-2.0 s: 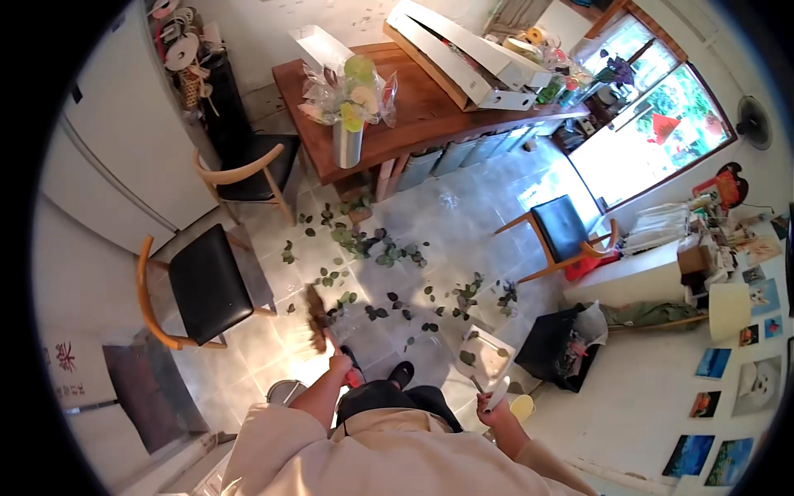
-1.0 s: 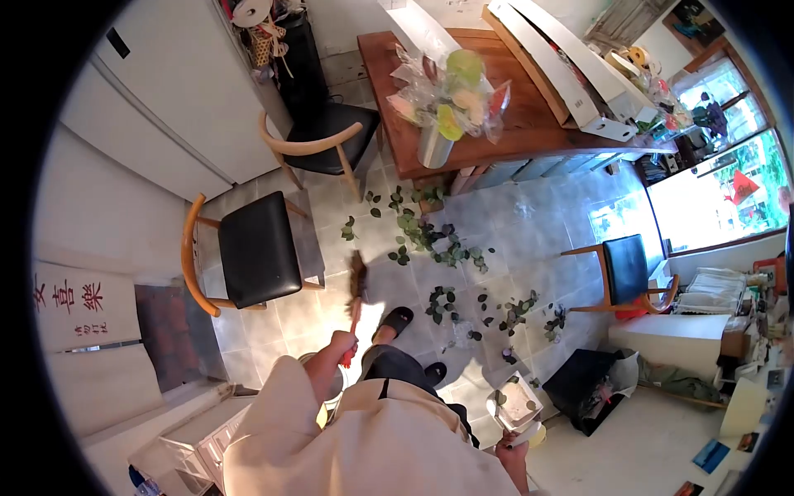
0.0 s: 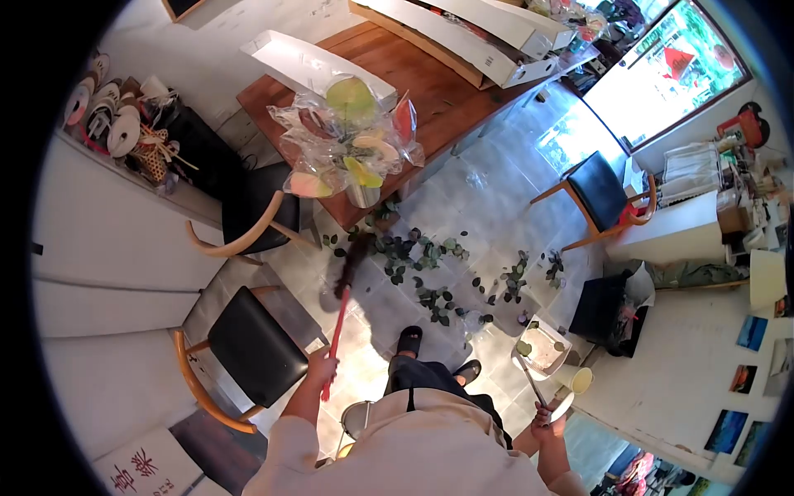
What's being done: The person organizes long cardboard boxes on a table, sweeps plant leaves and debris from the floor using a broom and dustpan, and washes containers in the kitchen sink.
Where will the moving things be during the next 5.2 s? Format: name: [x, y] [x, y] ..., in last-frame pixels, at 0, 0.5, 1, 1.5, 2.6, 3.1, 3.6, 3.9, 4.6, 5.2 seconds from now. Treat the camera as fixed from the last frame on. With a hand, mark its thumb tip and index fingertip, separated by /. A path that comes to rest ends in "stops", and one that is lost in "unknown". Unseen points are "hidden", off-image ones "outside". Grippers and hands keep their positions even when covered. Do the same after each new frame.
broom with red handle: [346, 291] [357, 274] [376, 248] [430, 264] [444, 202] [508, 203] [513, 142] [515, 154] [526, 227] [541, 234]
white long-handled dustpan: [540, 352] [549, 371] [545, 383] [562, 394] [583, 349] [575, 340] [559, 377] [557, 369] [581, 337] [564, 399]
left hand: [336, 361]/[334, 351] [349, 333]/[348, 333] [343, 330]/[345, 321] [363, 309]/[365, 306] [413, 245]/[415, 249] [439, 230]/[439, 233] [485, 165]/[481, 165] [493, 175]/[490, 174] [469, 208]/[473, 209] [500, 236]/[499, 232]
right hand: [550, 405]/[538, 403] [549, 423]/[539, 419] [540, 425]/[534, 422] [546, 438]/[540, 435] [571, 397]/[564, 393] [561, 382]/[555, 378] [541, 430]/[528, 418] [551, 414]/[541, 404] [556, 386]/[548, 378] [537, 428]/[536, 423]

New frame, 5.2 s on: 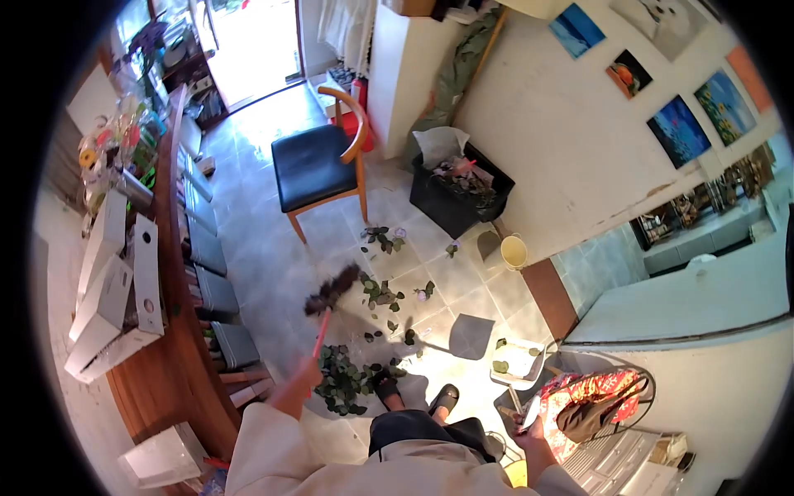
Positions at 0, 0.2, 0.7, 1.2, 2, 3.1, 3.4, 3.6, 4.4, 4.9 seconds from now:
broom with red handle: [326, 312] [346, 329] [403, 228] [416, 152] [421, 258] [404, 295] [366, 253] [344, 246] [301, 368] [351, 367]
white long-handled dustpan: [516, 365] [533, 367] [533, 320] [511, 255] [521, 265] [531, 344] [518, 334] [516, 318] [459, 298] [437, 279]
left hand: [317, 372]/[314, 366] [312, 390]/[314, 382] [367, 305]/[364, 300] [402, 186]/[398, 185] [384, 304]/[384, 296] [345, 330]/[354, 322] [328, 312]/[330, 304] [340, 296]/[337, 292] [336, 451]/[331, 441] [388, 436]/[380, 428]
right hand: [529, 413]/[522, 413] [537, 406]/[529, 407] [536, 358]/[531, 358] [538, 307]/[534, 311] [540, 314]/[536, 319] [542, 386]/[536, 388] [550, 372]/[541, 379] [554, 364]/[548, 369] [522, 322]/[518, 328] [486, 287]/[489, 288]

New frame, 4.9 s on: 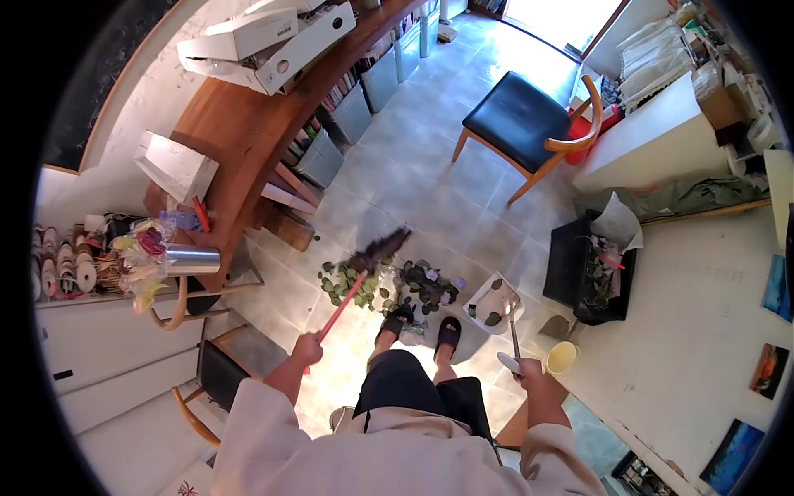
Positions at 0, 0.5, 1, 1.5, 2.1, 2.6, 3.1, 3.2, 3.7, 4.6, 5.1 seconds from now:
broom with red handle: [363, 275] [327, 269] [365, 304] [331, 333] [410, 299] [479, 311] [380, 346] [372, 361] [489, 330] [632, 330] [650, 346]
white long-handled dustpan: [496, 306] [489, 294] [482, 292] [481, 288] [489, 290] [501, 296] [501, 313] [498, 315] [503, 311] [666, 300] [664, 301]
left hand: [317, 346]/[321, 333] [329, 324]/[327, 319] [338, 401]/[330, 387] [341, 374]/[341, 373] [404, 377]/[397, 367] [441, 397]/[440, 380] [371, 423]/[366, 411] [373, 418]/[373, 415] [478, 410]/[469, 396] [529, 469]/[530, 445] [548, 464]/[550, 442]
right hand: [515, 358]/[514, 361] [511, 332]/[511, 335] [509, 329]/[508, 332] [516, 317]/[513, 321] [516, 316]/[517, 318] [518, 322]/[516, 326] [521, 341]/[518, 345] [517, 342]/[515, 346] [518, 333]/[516, 337] [629, 388]/[630, 381] [608, 375]/[615, 372]

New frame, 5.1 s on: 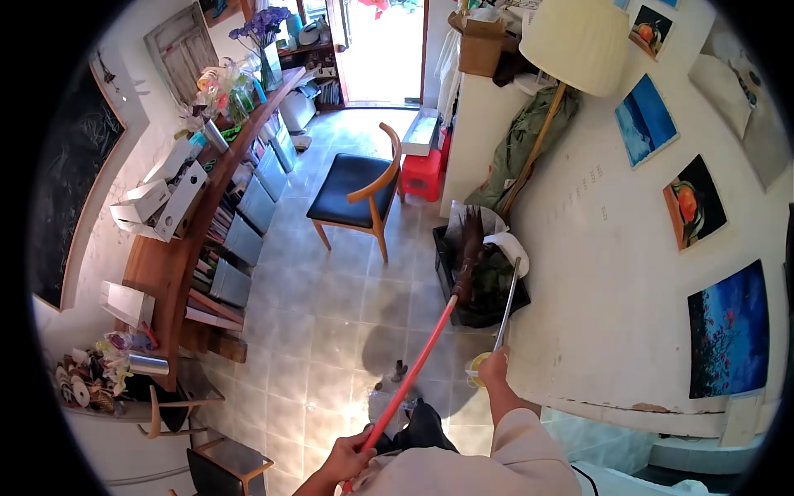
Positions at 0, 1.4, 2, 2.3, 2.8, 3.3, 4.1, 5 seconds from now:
broom with red handle: [452, 303] [318, 352] [358, 388] [364, 415] [365, 431] [415, 453] [447, 388] [411, 248]
white long-handled dustpan: [507, 257] [414, 375] [426, 445] [435, 446] [446, 446] [434, 441] [506, 356] [495, 256]
left hand: [376, 452]/[374, 430] [264, 434]/[268, 417] [315, 430]/[319, 422] [288, 455]/[294, 444] [344, 483]/[341, 470] outside/[378, 492] outside/[335, 476] [294, 366]/[307, 345]
right hand: [488, 358]/[496, 352] [412, 472]/[408, 472] [419, 489]/[414, 491] [428, 481]/[424, 484] [447, 477]/[445, 479] [428, 467]/[426, 470] [450, 433]/[451, 433] [454, 368]/[471, 360]

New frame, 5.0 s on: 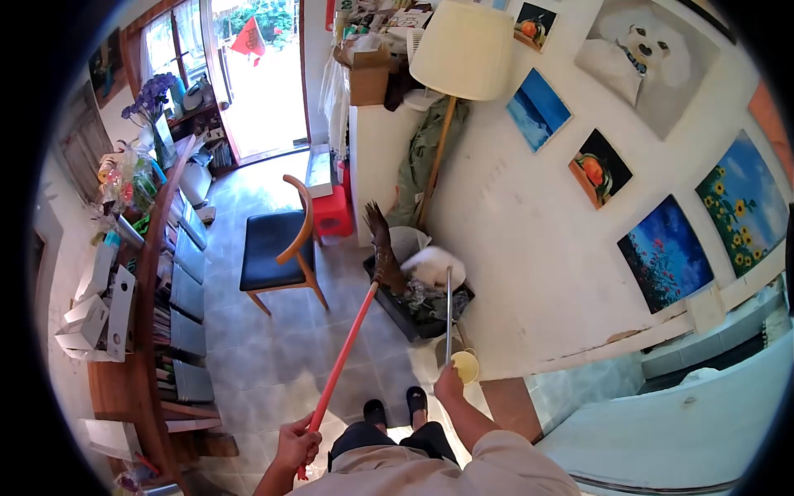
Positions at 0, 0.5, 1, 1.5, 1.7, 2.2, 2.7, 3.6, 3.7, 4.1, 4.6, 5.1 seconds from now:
broom with red handle: [371, 293] [358, 296] [372, 300] [359, 322] [361, 320] [351, 334] [329, 361] [333, 323] [336, 319] [353, 309] [356, 287] [343, 289]
white long-handled dustpan: [437, 270] [434, 269] [439, 258] [431, 261] [424, 286] [434, 259] [362, 303] [370, 265] [374, 255] [386, 264] [386, 268] [361, 279]
left hand: [317, 438]/[317, 414] [324, 450]/[319, 426] [341, 452]/[334, 429] [340, 462]/[331, 440] [339, 459]/[331, 437] [337, 451]/[329, 432] [318, 441]/[313, 427] [318, 391]/[315, 389] [319, 387]/[316, 385] [323, 370]/[322, 370] [362, 307]/[357, 306] [349, 301]/[352, 301]
right hand: [443, 378]/[453, 365] [447, 386]/[457, 367] [451, 376]/[461, 358] [449, 376]/[458, 356] [446, 377]/[454, 358] [452, 363]/[459, 349] [419, 378]/[412, 377] [431, 313]/[423, 319] [433, 312]/[425, 315] [436, 307]/[427, 310] [369, 294]/[368, 297] [342, 296]/[337, 305]

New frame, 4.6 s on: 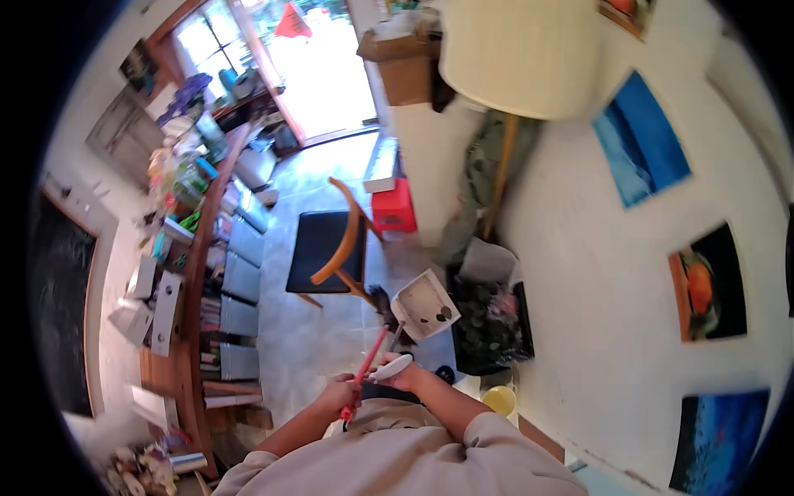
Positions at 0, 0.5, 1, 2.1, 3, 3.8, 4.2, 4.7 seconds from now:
broom with red handle: [382, 332] [364, 337] [362, 336] [421, 300] [432, 315] [432, 315] [432, 315] hidden
white long-handled dustpan: [424, 308] [399, 310] [391, 315] [438, 302] [443, 311] [443, 311] [443, 311] hidden
small yellow bucket: [499, 401] [499, 401] [499, 401] [499, 401] [499, 401] [491, 404] [476, 483] outside
left hand: [360, 389]/[361, 378] [347, 380]/[351, 379] [351, 342]/[353, 345] [456, 275]/[454, 281] [458, 377]/[453, 365] [380, 397]/[378, 390] [418, 483]/[444, 477] outside
right hand: [381, 362]/[378, 366] [360, 348]/[355, 355] [368, 336]/[361, 344] [469, 466]/[467, 467] [482, 425]/[480, 427] [492, 418]/[488, 423] outside outside

